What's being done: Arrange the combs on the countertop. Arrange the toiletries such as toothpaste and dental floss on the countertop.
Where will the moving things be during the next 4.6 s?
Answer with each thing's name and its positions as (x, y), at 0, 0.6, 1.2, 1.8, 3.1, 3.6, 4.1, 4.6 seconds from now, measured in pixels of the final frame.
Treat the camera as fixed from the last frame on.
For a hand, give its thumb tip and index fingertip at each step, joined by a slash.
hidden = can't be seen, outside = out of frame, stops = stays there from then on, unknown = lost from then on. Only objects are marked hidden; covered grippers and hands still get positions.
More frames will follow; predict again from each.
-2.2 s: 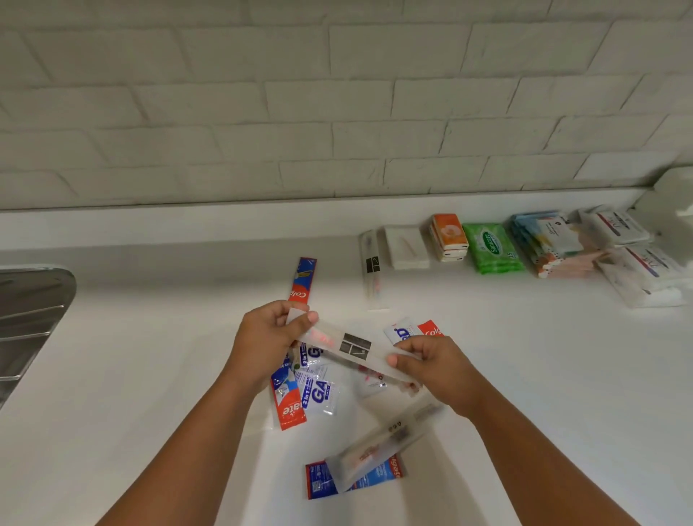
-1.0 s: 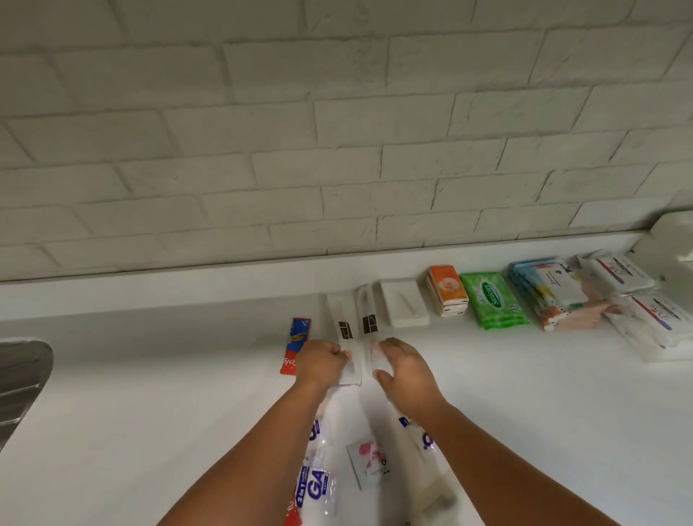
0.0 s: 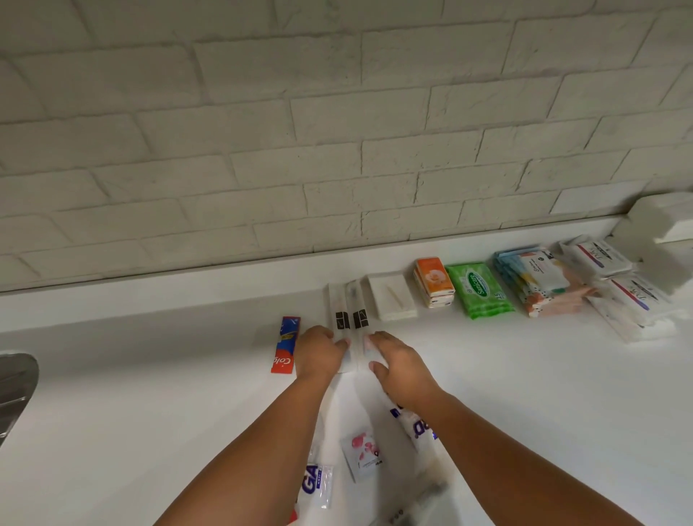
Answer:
comb in translucent sleeve: (409, 508) (409, 508) outside (380, 492) (318, 320) (324, 323) stops
Colgate sachet with yellow mark: (286, 344) (286, 344) (286, 344) (286, 344) (286, 344) (286, 344) (290, 342) (279, 422)
red and blue Colgate sachet: (292, 515) (292, 515) (292, 515) (292, 515) (292, 515) (292, 515) (292, 515) outside
left hand: (346, 337)/(333, 339) (379, 443)/(374, 434) outside/(395, 507) (363, 466)/(363, 461) (321, 341)/(320, 352) (319, 342)/(317, 354) (280, 367)/(282, 357) (283, 453)/(279, 410)
right hand: (373, 361)/(370, 333) (410, 440)/(403, 434) (428, 512)/(424, 500) (419, 461)/(412, 459) (346, 355)/(350, 330) (348, 368)/(346, 343) (329, 387)/(330, 363) (291, 513)/(307, 463)

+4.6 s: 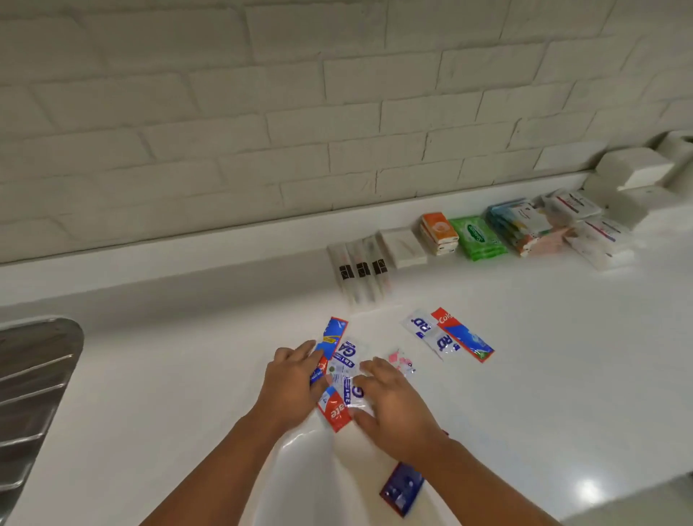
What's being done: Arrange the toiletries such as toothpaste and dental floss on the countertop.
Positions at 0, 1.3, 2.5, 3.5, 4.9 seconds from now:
flat white packet: hidden (270, 413) (426, 252) (405, 244) (405, 247)
Colgate sachet with yellow mark: (327, 346) (339, 370) stops
red and blue Colgate sachet: (330, 403) hidden hidden hidden (344, 424)
red and blue Colgate sachet: (406, 483) (406, 483) hidden hidden (414, 471)
left hand: (331, 372)/(321, 342) (260, 428)/(260, 424) (413, 264)/(409, 269) (397, 255)/(394, 265) (407, 442)/(403, 426)
right hand: (351, 407)/(353, 377) (290, 399)/(290, 393) (440, 264)/(440, 268) (419, 259)/(418, 252) (428, 457)/(416, 427)

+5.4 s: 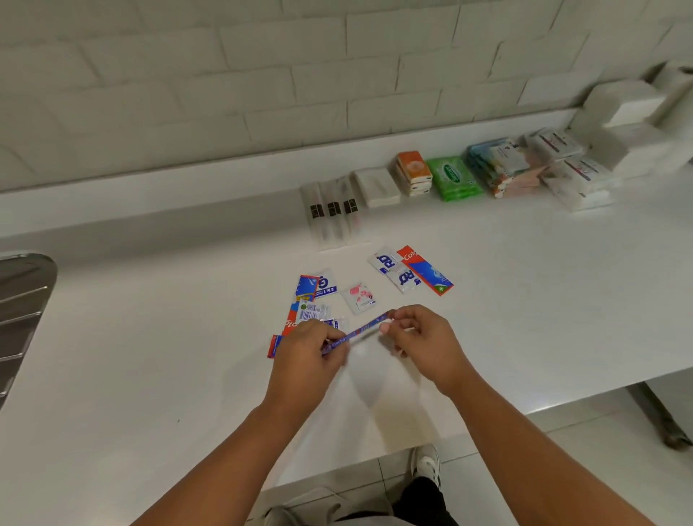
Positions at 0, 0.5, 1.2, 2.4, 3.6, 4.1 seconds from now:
red and blue Colgate sachet: (276, 346) (276, 346) (276, 346) (276, 346) (295, 271) (262, 217)
red and blue Colgate sachet: (358, 331) (328, 262) (286, 213) stops
left hand: (342, 346)/(340, 345) (326, 279)/(316, 276) (283, 216)/(279, 221) (290, 292)/(289, 288) (277, 285)/(278, 279) (263, 227)/(260, 229)
right hand: (383, 325)/(389, 325) (329, 263)/(322, 273) (295, 221)/(296, 210) (313, 299)/(311, 286) (309, 267)/(304, 252) (288, 231)/(289, 219)

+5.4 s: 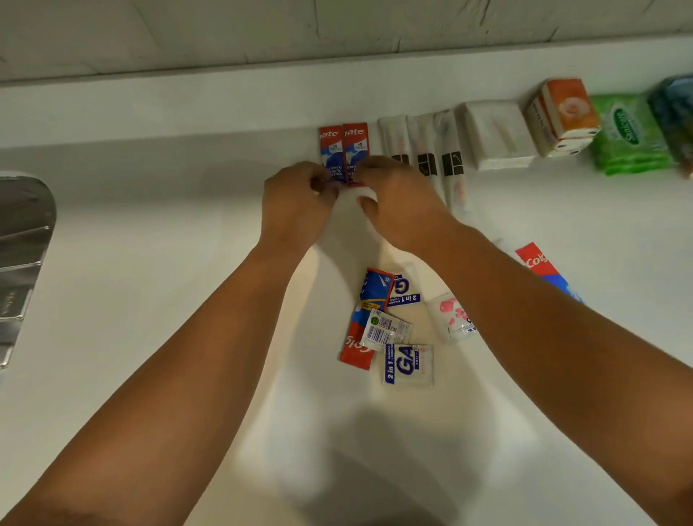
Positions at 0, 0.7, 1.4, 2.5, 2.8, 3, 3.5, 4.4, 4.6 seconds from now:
Colgate sachet with yellow mark: (367, 317) (364, 318) (357, 271) (330, 148) stops
Colgate sachet with green corner: (547, 271) (547, 271) (547, 271) (547, 271) (547, 271) (547, 271) (547, 271) (524, 271) (527, 274)
left hand: (335, 181)/(327, 175) (368, 365)/(348, 317) (334, 260)/(337, 256) (320, 172)/(324, 176) (324, 172)/(325, 178) (326, 173)/(326, 177) (326, 175)/(329, 183) (522, 274)/(517, 260) (544, 283)/(532, 256)
right hand: (362, 197)/(356, 176) (384, 307)/(358, 286) (389, 284)/(382, 276) (355, 187)/(353, 195) (350, 182)/(352, 167) (348, 183)/(351, 174) (347, 186)/(345, 172) (557, 300)/(564, 279) (564, 310)/(575, 293)

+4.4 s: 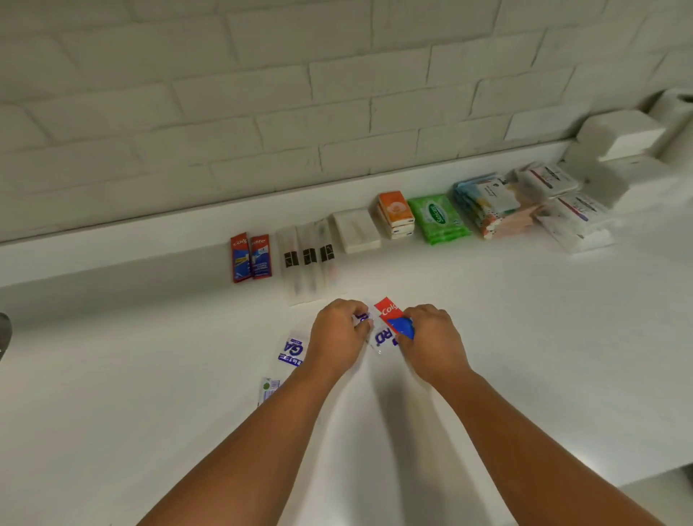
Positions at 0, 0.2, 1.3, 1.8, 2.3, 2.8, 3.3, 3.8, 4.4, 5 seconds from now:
Colgate sachet with green corner: (397, 321) (401, 323) (362, 295) (278, 272) (260, 255) (261, 255) (264, 255) (261, 253) stops
left hand: (369, 319)/(366, 310) (389, 324)/(381, 306) (361, 278)/(358, 270) (267, 300)/(269, 300) (253, 270)/(255, 272) (243, 263)/(242, 271) (258, 272)/(247, 257) (251, 275)/(239, 255) (280, 344)/(272, 324) (300, 359)/(287, 347)
right hand: (400, 334)/(404, 318) (410, 341)/(417, 327) (378, 314)/(376, 314) (283, 291)/(282, 298) (267, 274)/(271, 254) (265, 271)/(268, 260) (259, 272)/(257, 259) (255, 271)/(252, 253) (300, 327)/(290, 309) (301, 347)/(284, 333)

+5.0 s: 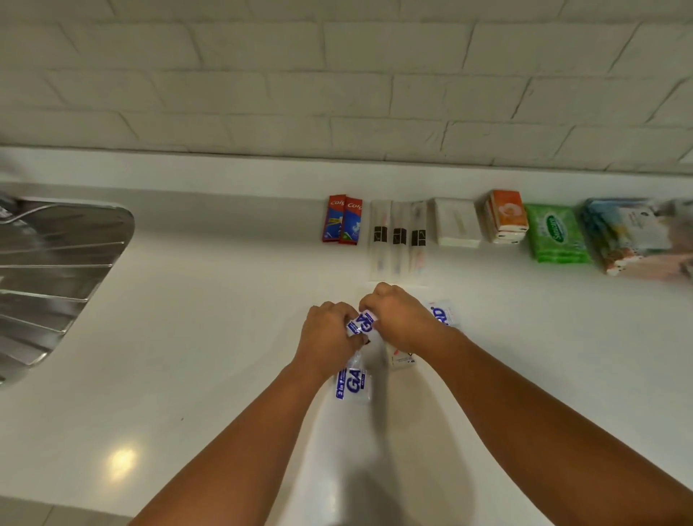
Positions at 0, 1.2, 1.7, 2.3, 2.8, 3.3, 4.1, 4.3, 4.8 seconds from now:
white GA shampoo sachet: (363, 324) (299, 213) (306, 206) (307, 208) (307, 208) (307, 208) (307, 208) (307, 208) hidden
white GA shampoo sachet: (352, 383) (352, 383) (352, 383) (352, 383) (352, 383) (353, 386) (320, 298) (309, 275) (298, 205)
left hand: (368, 336)/(357, 320) (294, 223)/(293, 225) (297, 210)/(298, 219) (304, 245)/(306, 246) (336, 358)/(338, 344) (353, 400)/(350, 369) (303, 317)/(304, 312) (294, 290)/(295, 288) (286, 218)/(287, 217)
right hand: (371, 324)/(358, 306) (317, 220)/(320, 210) (312, 217)/(315, 214) (323, 247)/(323, 237) (358, 350)/(356, 345) (370, 392)/(364, 377) (330, 313)/(326, 329) (318, 289)/(312, 302) (313, 214)/(316, 205)

